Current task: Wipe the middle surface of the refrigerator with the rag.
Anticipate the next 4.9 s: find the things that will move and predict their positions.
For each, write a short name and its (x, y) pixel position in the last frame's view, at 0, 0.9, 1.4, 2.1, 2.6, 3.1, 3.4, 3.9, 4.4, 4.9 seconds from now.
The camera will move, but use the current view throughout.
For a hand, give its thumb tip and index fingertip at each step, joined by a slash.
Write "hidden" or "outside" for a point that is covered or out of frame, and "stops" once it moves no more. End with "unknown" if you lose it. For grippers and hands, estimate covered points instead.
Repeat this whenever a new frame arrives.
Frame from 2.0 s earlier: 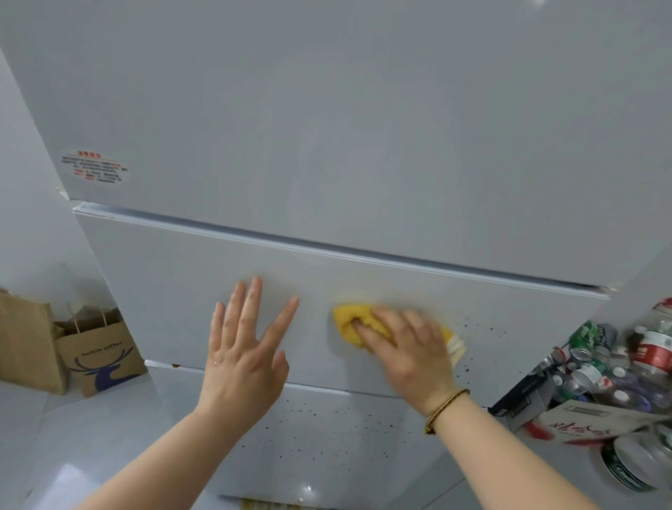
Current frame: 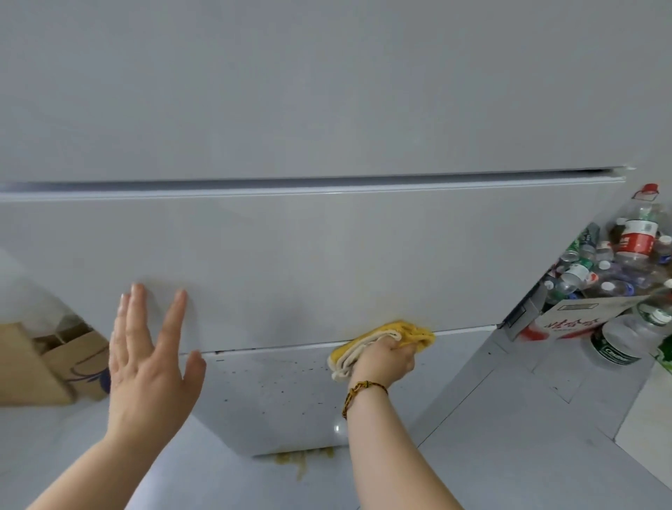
yellow rag: (380, 342) (171, 352) (207, 340) (255, 345) (437, 336) (599, 257) (564, 222) (541, 237) (506, 342) (577, 211)
left hand: (195, 342)/(177, 285) (61, 330)/(15, 279) (6, 309)/outside (57, 308)/outside (305, 310)/(295, 251) (541, 270)/(569, 199) (534, 270)/(563, 199) (531, 266)/(567, 199) (527, 278)/(564, 211) (484, 246)/(465, 185)
right hand: (396, 341)/(407, 337) (176, 359)/(176, 317) (168, 351)/(192, 349) (219, 355)/(242, 354) (447, 341)/(439, 308) (598, 234)/(607, 212) (572, 208)/(552, 185) (546, 218)/(524, 205) (506, 308)/(482, 305) (586, 210)/(574, 186)

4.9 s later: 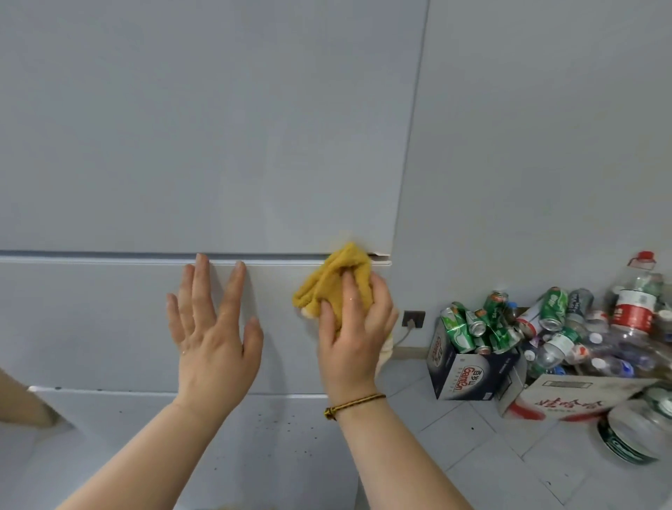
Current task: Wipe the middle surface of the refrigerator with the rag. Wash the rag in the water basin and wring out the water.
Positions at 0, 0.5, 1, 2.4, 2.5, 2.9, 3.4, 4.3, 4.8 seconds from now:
yellow rag: (336, 289) (168, 315) outside hidden hidden hidden outside outside outside
left hand: (250, 315)/(236, 261) (150, 330)/(124, 282) outside unknown
right hand: (333, 289)/(344, 265) (172, 315)/(171, 294) outside unknown

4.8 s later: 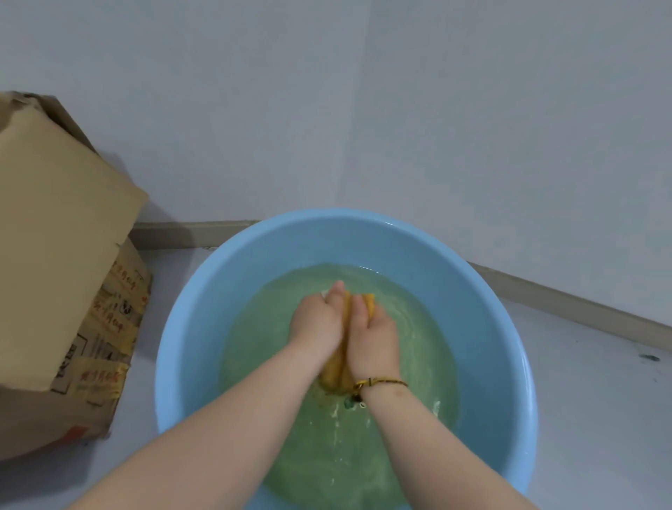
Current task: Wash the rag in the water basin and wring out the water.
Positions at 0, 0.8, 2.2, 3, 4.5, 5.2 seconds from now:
yellow rag: (345, 342) (341, 360) (320, 324) (347, 344) (384, 260) hidden
left hand: (331, 277)/(343, 308) (319, 317)/(308, 323) (322, 277)/(324, 291) (348, 277)/(361, 281) (373, 244)/(375, 256) unknown
right hand: (353, 294)/(347, 319) (357, 339)/(361, 339) (316, 341)/(340, 282) (359, 321)/(356, 314) (406, 266)/(403, 240) unknown

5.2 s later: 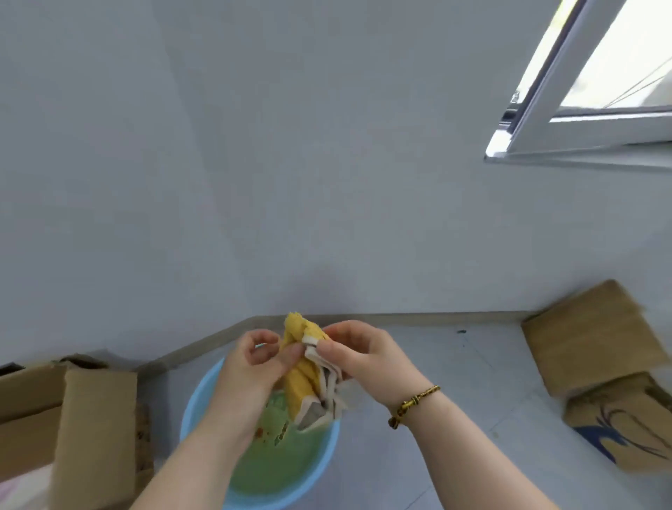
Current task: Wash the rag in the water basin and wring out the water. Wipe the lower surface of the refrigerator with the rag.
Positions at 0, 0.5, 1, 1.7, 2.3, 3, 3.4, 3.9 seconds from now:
yellow rag: (310, 373) outside hidden hidden hidden hidden hidden hidden
left hand: (305, 347)/(286, 336) (536, 440)/(562, 462) unknown
right hand: (309, 342)/(310, 338) (537, 429)/(542, 474) unknown

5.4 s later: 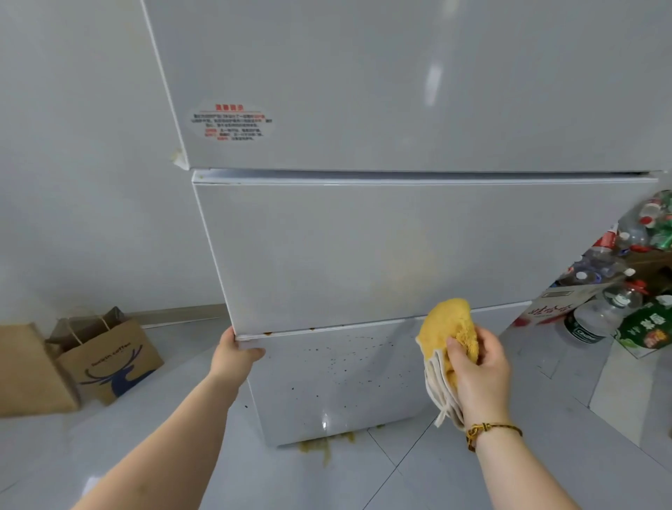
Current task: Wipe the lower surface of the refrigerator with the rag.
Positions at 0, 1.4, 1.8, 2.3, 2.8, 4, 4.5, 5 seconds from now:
yellow rag: (446, 352) (384, 372) (384, 369) (391, 364) (468, 330) (416, 360) (390, 398) (341, 415)
speckled gray refrigerator door: (362, 381) (377, 397) (377, 398) (380, 394) (369, 387) (373, 363) stops
left hand: (259, 350)/(259, 329) (261, 422)/(259, 410) (297, 461)/(300, 396) (299, 451)/(295, 392) (283, 434)/(286, 374) (243, 349)/(232, 333) (361, 375)/(362, 368) (323, 383)/(322, 385)
right hand: (446, 336)/(457, 323) (358, 397)/(347, 357) (378, 413)/(354, 368) (375, 392)/(355, 358) (456, 340)/(443, 317) (425, 351)/(411, 329) (382, 380)/(384, 372) (340, 397)/(338, 405)

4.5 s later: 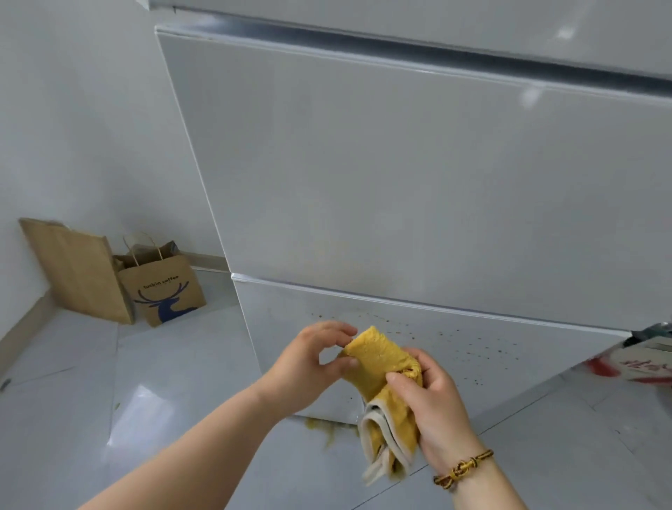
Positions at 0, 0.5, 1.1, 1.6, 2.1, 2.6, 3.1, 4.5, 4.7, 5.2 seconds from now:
yellow rag: (384, 394) (327, 397) (346, 340) (324, 314) (307, 299) (322, 310) (335, 338) (390, 332) (329, 319) (466, 365)
left hand: (357, 356)/(361, 348) (316, 354)/(312, 356) (240, 322)/(240, 294) (242, 324)/(241, 292) (224, 346)/(240, 315) (233, 339)/(240, 311) (285, 357)/(287, 328) (282, 345)/(273, 314) (284, 344)/(275, 310) (357, 360)/(366, 335)
right hand: (380, 369)/(383, 360) (333, 378)/(327, 385) (329, 330)/(343, 311) (305, 316)/(295, 301) (294, 299)/(273, 284) (313, 316)/(287, 306) (327, 345)/(303, 334) (375, 320)/(386, 299) (303, 315)/(302, 295) (452, 349)/(481, 335)

